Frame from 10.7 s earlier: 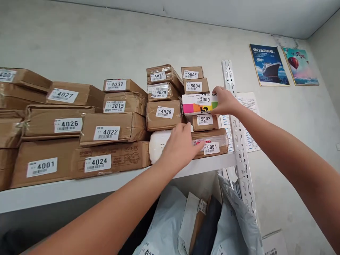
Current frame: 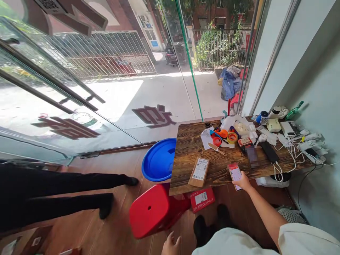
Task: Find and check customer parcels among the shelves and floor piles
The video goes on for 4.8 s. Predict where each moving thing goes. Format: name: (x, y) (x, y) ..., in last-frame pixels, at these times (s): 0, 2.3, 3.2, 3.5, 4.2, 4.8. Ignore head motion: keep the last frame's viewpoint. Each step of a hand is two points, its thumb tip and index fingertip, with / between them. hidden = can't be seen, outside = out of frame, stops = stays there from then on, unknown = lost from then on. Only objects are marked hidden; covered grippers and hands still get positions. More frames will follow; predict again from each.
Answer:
smartphone with lit screen: (235, 176) (203, 181) (205, 183) (207, 182) (205, 182) (203, 184)
left hand: (175, 235)/(175, 231) (162, 243)/(164, 241) (198, 173)/(201, 179) unknown
right hand: (233, 183)/(237, 175) (206, 172)/(201, 174) (209, 175)/(206, 174) (210, 175)/(207, 174) (212, 174)/(204, 176) (210, 175)/(202, 176)

